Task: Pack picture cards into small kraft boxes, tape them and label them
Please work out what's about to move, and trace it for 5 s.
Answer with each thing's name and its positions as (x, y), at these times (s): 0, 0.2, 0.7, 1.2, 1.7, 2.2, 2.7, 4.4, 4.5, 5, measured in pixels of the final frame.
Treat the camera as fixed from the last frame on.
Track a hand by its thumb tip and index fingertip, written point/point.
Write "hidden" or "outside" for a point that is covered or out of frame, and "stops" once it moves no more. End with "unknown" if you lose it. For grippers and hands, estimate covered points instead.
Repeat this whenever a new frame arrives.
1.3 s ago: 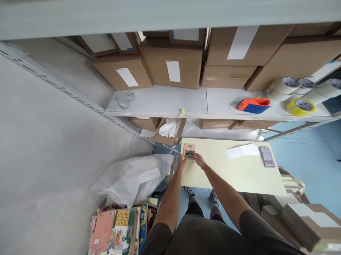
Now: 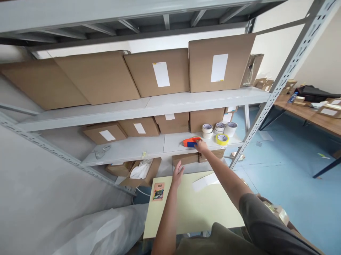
orange and blue tape dispenser: (192, 142) (194, 145) (202, 168) (215, 199) (221, 206) (226, 208) stops
left hand: (184, 166)/(181, 161) (179, 170)/(177, 165) (174, 183)/(175, 178) (179, 200)/(178, 195) (192, 204)/(191, 201) (171, 237)/(166, 225) outside unknown
right hand: (195, 146)/(193, 140) (196, 147)/(194, 144) (201, 175)/(200, 173) (217, 205)/(215, 203) (222, 206)/(220, 202) (184, 204)/(181, 193) outside unknown

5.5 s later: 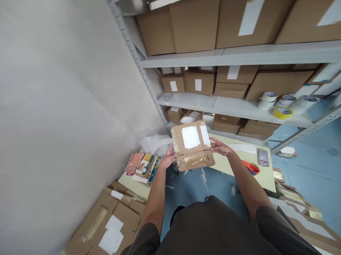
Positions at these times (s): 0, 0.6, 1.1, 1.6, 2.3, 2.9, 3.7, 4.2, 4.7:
small kraft box: (192, 145) (208, 134) (204, 139) (217, 145) (219, 143) (218, 142) (216, 140) (214, 140) (213, 141)
left hand: (177, 154)/(175, 145) (195, 138)/(196, 131) (201, 141)/(198, 137) unknown
right hand: (211, 149)/(207, 139) (224, 145)/(225, 138) (212, 155)/(215, 149) (228, 158)/(226, 153) (226, 150)/(230, 145) (226, 150)/(229, 143) (227, 147)/(228, 144) (219, 150)/(224, 146) (222, 149)/(225, 146)

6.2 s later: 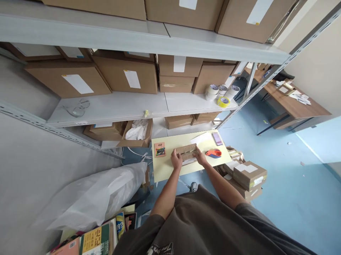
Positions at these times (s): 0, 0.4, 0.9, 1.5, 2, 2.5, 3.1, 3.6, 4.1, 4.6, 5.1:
orange and blue tape dispenser: (214, 153) (214, 153) (214, 153) (214, 153) (212, 152) (206, 153) (197, 155) (196, 156) (197, 155) stops
left hand: (178, 153)/(175, 148) (174, 156)/(168, 153) (176, 153)/(172, 149) (182, 153)/(177, 149) (183, 152)/(177, 149) (185, 153)/(178, 150) (185, 154)/(178, 150) (185, 154)/(186, 157) (192, 149)/(189, 149) (189, 149)/(186, 149) (181, 152)/(179, 153)
right hand: (194, 154)/(195, 146) (191, 160)/(191, 152) unknown

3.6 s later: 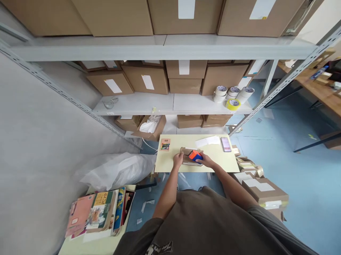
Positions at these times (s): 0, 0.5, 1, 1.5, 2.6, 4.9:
orange and blue tape dispenser: (196, 157) (196, 156) (196, 156) (198, 155) (195, 155) (209, 155)
small kraft box: (189, 159) (189, 159) (189, 159) (189, 159) (189, 159) (196, 155)
left hand: (183, 151)/(184, 155) (188, 147)/(187, 147) (185, 147)/(183, 146) (178, 148)/(176, 149) (179, 150)/(177, 152) (187, 152)/(186, 151)
right hand: (196, 160)/(197, 156) (197, 160)/(197, 155) (197, 157)/(199, 156) (199, 157)/(203, 158) (194, 155)/(198, 155) (211, 155)/(211, 155)

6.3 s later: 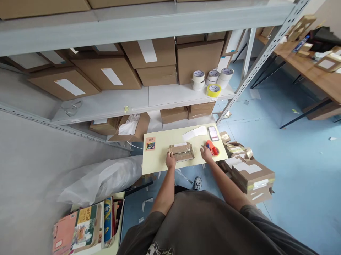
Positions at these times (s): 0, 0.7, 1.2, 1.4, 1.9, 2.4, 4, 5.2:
small kraft box: (182, 152) (182, 152) (181, 151) (181, 151) (181, 151) (174, 154) (177, 148) (175, 149)
left hand: (172, 153)/(171, 153) (172, 153)/(171, 153) (171, 153)/(170, 153) (171, 153)/(171, 153) (172, 153)/(170, 153) (160, 147)/(162, 149) (168, 151)/(163, 145) (171, 158)/(169, 156)
right hand: (200, 148)/(199, 146) (193, 150)/(195, 153) (192, 149)/(195, 154) unknown

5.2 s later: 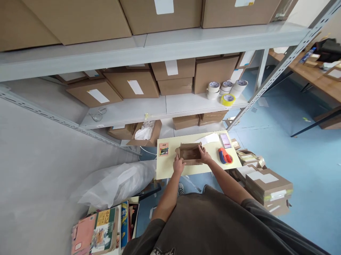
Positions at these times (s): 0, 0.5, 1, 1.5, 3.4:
small kraft box: (190, 154) (181, 144) (187, 137) (192, 138) (170, 155)
left hand: (185, 163)/(184, 161) (177, 154)/(177, 153) (183, 148)/(182, 144) (181, 147)/(178, 142) (112, 195)/(115, 191)

